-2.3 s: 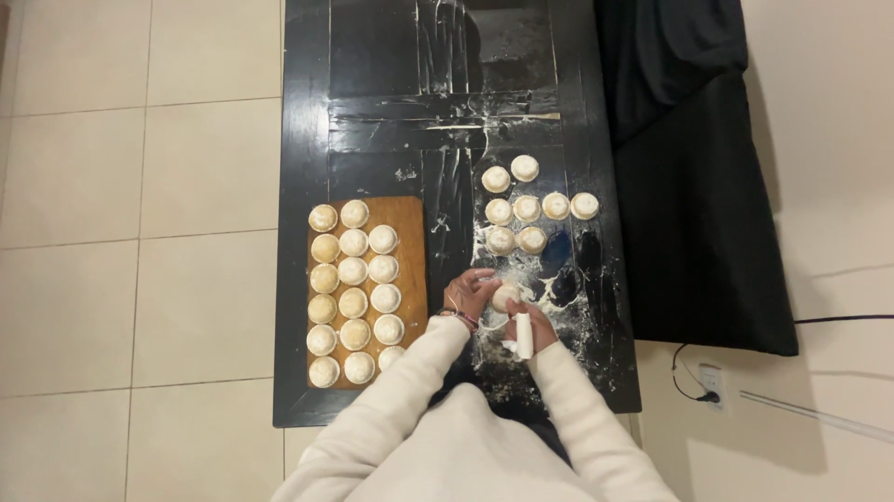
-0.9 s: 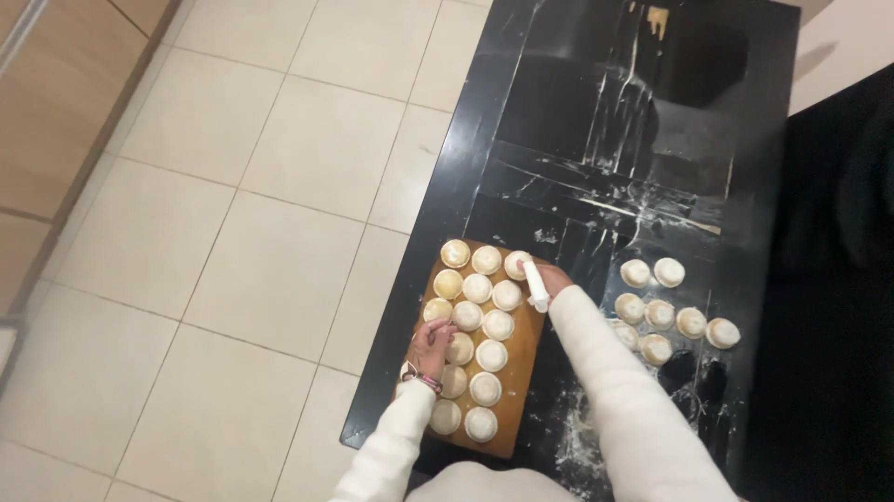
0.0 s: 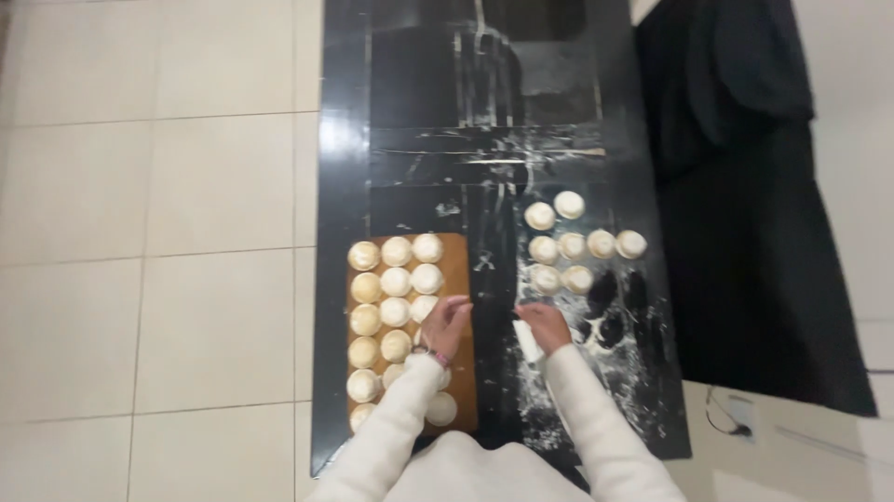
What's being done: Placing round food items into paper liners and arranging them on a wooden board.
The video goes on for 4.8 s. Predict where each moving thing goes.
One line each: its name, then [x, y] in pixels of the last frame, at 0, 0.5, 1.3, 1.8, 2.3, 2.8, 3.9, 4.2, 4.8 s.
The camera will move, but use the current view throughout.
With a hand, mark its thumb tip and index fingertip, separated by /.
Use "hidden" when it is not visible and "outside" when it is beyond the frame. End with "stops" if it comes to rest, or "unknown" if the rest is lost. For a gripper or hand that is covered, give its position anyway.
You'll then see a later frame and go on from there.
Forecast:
round flour-dusted pastry: [543, 279] [539, 285] [558, 283] [560, 285] [574, 290] [575, 322] [559, 325] [562, 327] [562, 333]
folded white paper: [527, 339] [561, 368] [558, 346] [558, 344] [572, 348] [589, 315] [570, 345] [601, 338] [574, 354]
left hand: [463, 307]/[462, 298] [528, 290]/[522, 273] [530, 269]/[521, 273] [536, 270]/[525, 274] [561, 300]/[545, 283] [547, 299]/[559, 304] [541, 301]/[552, 307] [539, 300]/[549, 303] [553, 316]/[563, 311]
right hand: [517, 308]/[519, 314] [558, 332]/[559, 327] [553, 318]/[559, 292] [555, 319]/[559, 294] [578, 326]/[568, 321] [598, 325]/[602, 317] [585, 357]/[568, 348] [616, 356]/[605, 346] [576, 352]/[583, 343]

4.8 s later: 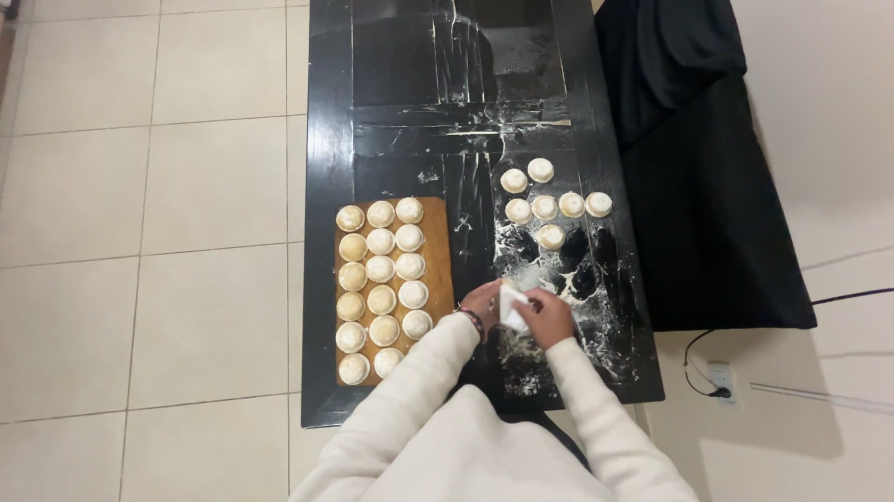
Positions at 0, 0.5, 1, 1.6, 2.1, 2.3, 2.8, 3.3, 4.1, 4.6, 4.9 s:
round flour-dusted pastry: [502, 292] [499, 299] [492, 301] [497, 304] [495, 295] [490, 301] [482, 298] [483, 289] [484, 284] [485, 274] [485, 274]
folded white paper: [513, 308] [544, 282] [516, 299] [535, 301] [546, 327] [526, 349] [522, 345] [516, 353] [520, 347] [527, 346] [562, 338]
left hand: [499, 281]/[509, 277] [486, 278]/[503, 285] [492, 276]/[513, 285] [495, 280]/[511, 289] [497, 280]/[507, 281] [498, 308]/[504, 295] [491, 302]/[491, 297] [493, 296]/[481, 307] [485, 287]/[473, 300] [484, 283]/[477, 291] [495, 278]/[494, 274]
right hand: [513, 305]/[521, 298] [546, 284]/[552, 277] [517, 298]/[525, 291] [544, 292]/[549, 281] [555, 313]/[539, 298] [523, 332]/[510, 313] [515, 335]/[497, 321] [513, 334]/[497, 325] [519, 335]/[499, 320] [526, 335]/[505, 321] [562, 318]/[549, 316]

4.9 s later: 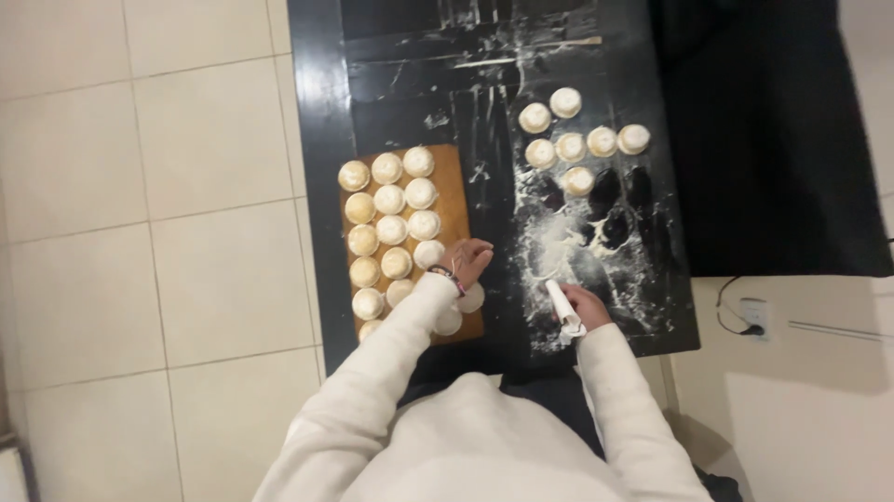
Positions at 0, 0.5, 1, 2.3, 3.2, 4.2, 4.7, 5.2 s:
round flour-dusted pastry: [578, 181] [578, 181] [567, 181] [523, 245] [460, 307] [355, 342] [323, 328] [324, 322]
folded white paper: [564, 308] [555, 268] [544, 272] [555, 277] [492, 288] [434, 329] hidden hidden
left hand: [489, 254]/[489, 248] [527, 215]/[516, 197] [536, 207]/[524, 187] [510, 246]/[511, 241] [450, 270]/[479, 280] [364, 292]/[391, 289] [329, 290]/[359, 283] [330, 290]/[356, 282]
right hand: [564, 288]/[550, 285] [562, 257]/[557, 234] [538, 254]/[535, 228] [553, 268]/[539, 257] [499, 278]/[505, 271] [450, 312]/[429, 294] [425, 272]/[404, 264] [410, 252]/[395, 231]

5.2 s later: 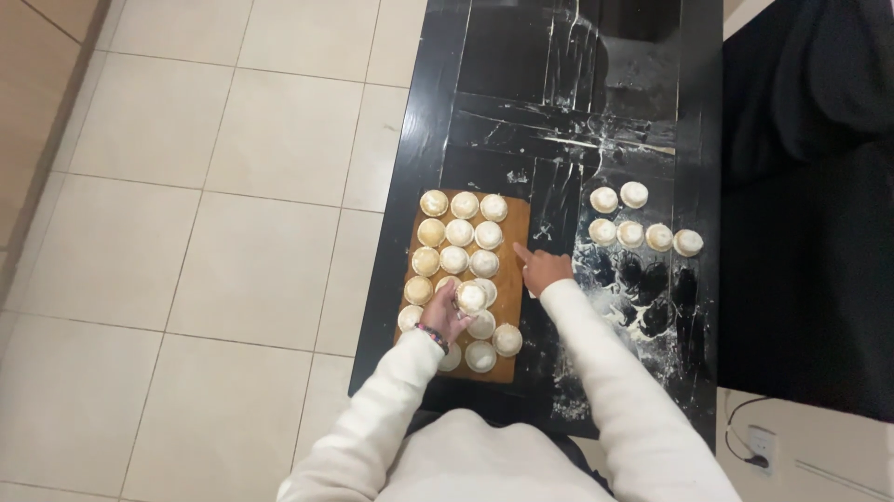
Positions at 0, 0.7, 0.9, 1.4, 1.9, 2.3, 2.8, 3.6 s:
round flour-dusted pastry: [471, 297] [483, 294] [506, 301] [558, 341] [588, 370] [574, 372] [564, 377] [607, 404]
folded white paper: hidden [534, 271] [572, 290] [590, 349] [643, 371] [649, 397] [641, 404] [686, 419]
left hand: [448, 279]/[468, 281] [461, 275]/[478, 278] [482, 283]/[498, 287] [544, 305]/[570, 324] [568, 335]/[592, 349] [558, 341]/[574, 349] [558, 356]/[550, 347] [497, 343]/[544, 329]
right hand: [527, 268]/[516, 246] [535, 261]/[531, 238] [578, 290]/[580, 276] [596, 338]/[592, 332] [640, 355]/[646, 348] [642, 378]/[646, 372] [631, 385]/[636, 374] [548, 404]/[549, 363]

